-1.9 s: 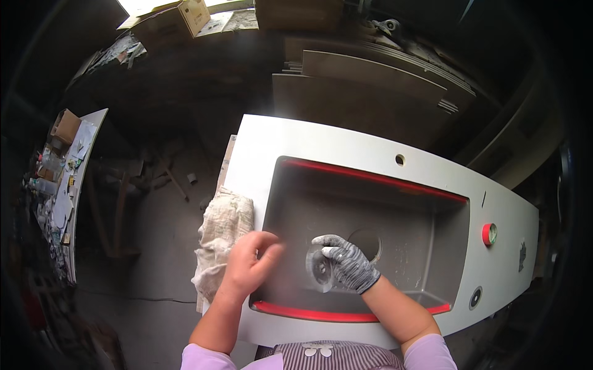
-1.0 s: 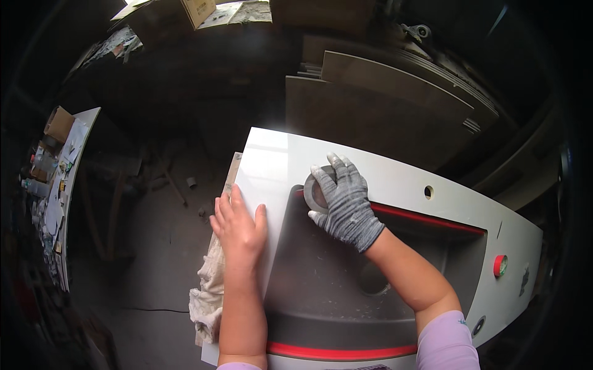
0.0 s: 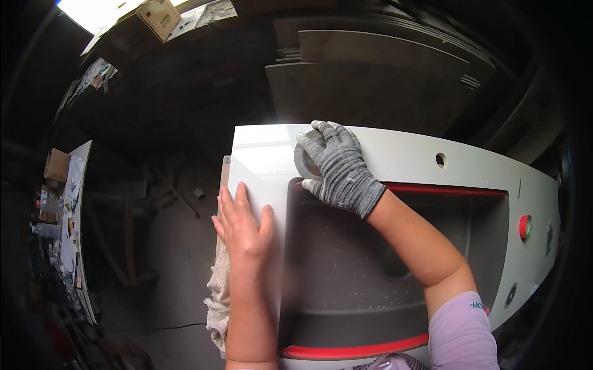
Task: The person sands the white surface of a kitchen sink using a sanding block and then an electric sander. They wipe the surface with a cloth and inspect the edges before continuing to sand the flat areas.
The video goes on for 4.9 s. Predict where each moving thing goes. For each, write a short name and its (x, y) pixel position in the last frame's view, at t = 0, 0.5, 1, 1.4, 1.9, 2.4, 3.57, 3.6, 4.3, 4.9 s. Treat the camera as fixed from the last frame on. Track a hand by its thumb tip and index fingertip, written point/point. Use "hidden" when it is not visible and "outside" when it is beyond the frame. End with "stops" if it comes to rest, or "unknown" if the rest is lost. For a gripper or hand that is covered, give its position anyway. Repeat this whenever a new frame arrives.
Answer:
round gray sanding disc: (315, 154) (287, 218) (278, 210) (280, 196) (284, 192) (276, 204) (287, 190) (285, 192) (279, 198) (329, 166)
right hand: (305, 178)/(302, 133) (265, 240)/(303, 190) (251, 217)/(288, 195) (254, 203)/(276, 193) (254, 194)/(277, 191) (249, 198)/(268, 194) (256, 191)/(276, 187) (260, 185)/(280, 184) (264, 186)/(274, 189) (310, 188)/(320, 136)

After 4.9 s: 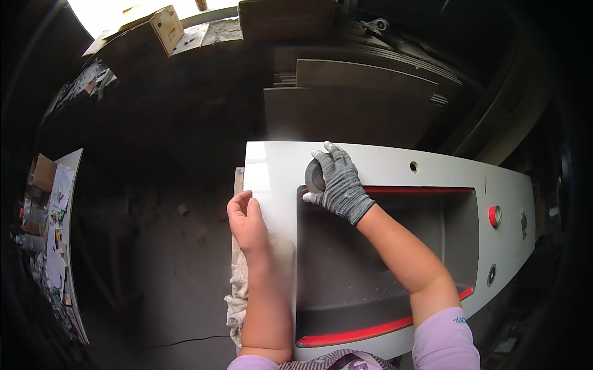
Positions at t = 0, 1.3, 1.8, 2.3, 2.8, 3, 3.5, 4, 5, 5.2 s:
round gray sanding disc: (322, 176) (310, 173) (314, 172) (317, 177) (323, 177) (348, 182) (325, 175) (328, 176) (352, 178) (335, 178)
left hand: (252, 199)/(248, 191) (264, 204)/(248, 192) (264, 204)/(248, 192) (261, 205)/(247, 196) (272, 202)/(255, 190) (284, 209)/(251, 191) (291, 215)/(258, 183) stops
right hand: (307, 196)/(315, 151) (302, 198)/(293, 163) (306, 195)/(300, 160) (310, 201)/(303, 166) (313, 198)/(309, 164) (337, 202)/(333, 169) (317, 194)/(312, 161) (322, 197)/(315, 163) (342, 196)/(340, 166) (327, 198)/(321, 167)

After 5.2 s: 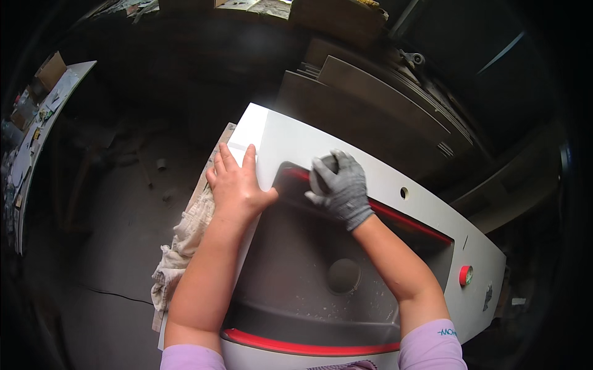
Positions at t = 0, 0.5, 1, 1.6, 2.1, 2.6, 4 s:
round gray sanding disc: (326, 176) (371, 197) (347, 185) (383, 196) (320, 173) (304, 168) (380, 293)
off-white wiping cloth: (185, 245) (185, 245) (185, 245) (185, 245) (185, 245) (185, 245) (246, 182)
left hand: (267, 189)/(246, 146) (263, 191)/(243, 145) (258, 191)/(240, 144) (253, 189)/(239, 142) (251, 189)/(237, 143) (255, 189)/(242, 143) (257, 190)/(247, 151)
right hand: (311, 194)/(316, 159) (353, 214)/(364, 181) (326, 204)/(339, 169) (358, 211)/(380, 178) (300, 195)/(312, 158) (286, 189)/(295, 150) (359, 308)/(380, 274)

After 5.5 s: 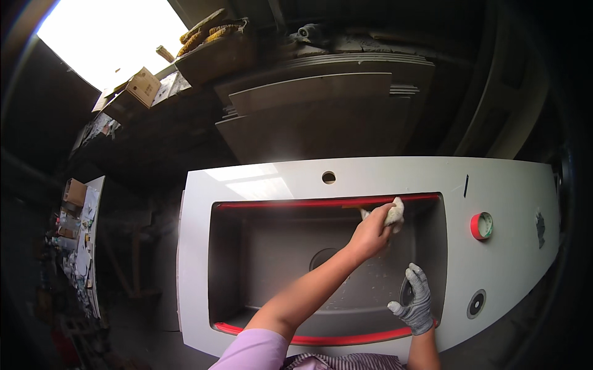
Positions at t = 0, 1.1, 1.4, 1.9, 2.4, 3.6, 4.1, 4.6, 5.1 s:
round gray sanding disc: (407, 293) (382, 304) (375, 316) (375, 315) (378, 319) (370, 321) (367, 310) (296, 205) (303, 194)
off-white wiping cloth: (389, 216) (189, 259) stops
left hand: (389, 229)/(392, 204) outside outside outside unknown
right hand: (385, 308)/(408, 271) (360, 321)/(381, 283) (356, 333)/(374, 298) (356, 332)/(372, 295) (358, 334)/(372, 297) (352, 339)/(364, 302) (345, 336)/(365, 283) (436, 247)/(456, 231) (435, 242)/(458, 226)

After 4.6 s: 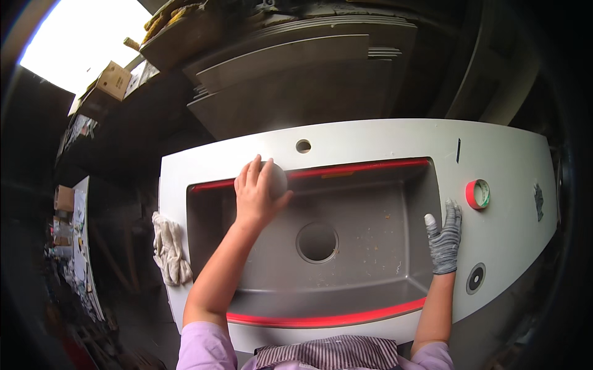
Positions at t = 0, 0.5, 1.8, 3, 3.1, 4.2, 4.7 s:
round gray sanding disc: (271, 181) (278, 169) (281, 169) (280, 164) (267, 167) (299, 170) (320, 164)
left hand: (284, 194)/(270, 159) (289, 184)/(289, 153) (294, 178)/(292, 153) (306, 175)/(307, 147) (286, 179)/(285, 151) (312, 180)/(314, 153) (331, 172)/(335, 146)
right hand: (427, 218)/(449, 200) (427, 212)/(451, 195) (425, 207)/(447, 192) stops

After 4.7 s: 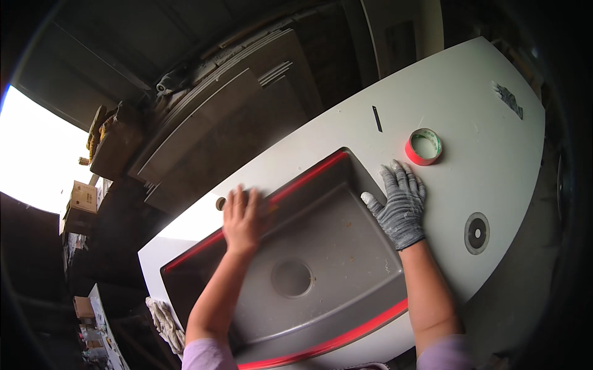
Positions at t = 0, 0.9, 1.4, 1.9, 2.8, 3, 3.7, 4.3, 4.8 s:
round gray sanding disc: (252, 209) (259, 205) (278, 186) (280, 182) (291, 176) (257, 208) (175, 325) (172, 342) (172, 348)
off-white wiping cloth: (166, 325) (166, 325) (166, 325) (166, 325) (166, 325) (166, 325) (166, 325) (161, 311) (170, 272)
left hand: (269, 210)/(255, 187) (277, 214)/(268, 188) (287, 197)/(278, 170) (290, 190)/(278, 167) (300, 186)/(292, 159) (271, 218)/(260, 191) (166, 327)/(167, 309) (155, 347)/(161, 328) (156, 351)/(162, 332)
right hand: (368, 193)/(387, 167) (367, 193)/(387, 166) (366, 193)/(385, 165) (366, 194)/(385, 166) (364, 194)/(385, 166) (371, 192)/(392, 165) (377, 187)/(394, 161) (171, 333)/(157, 316) (179, 275)/(168, 262)

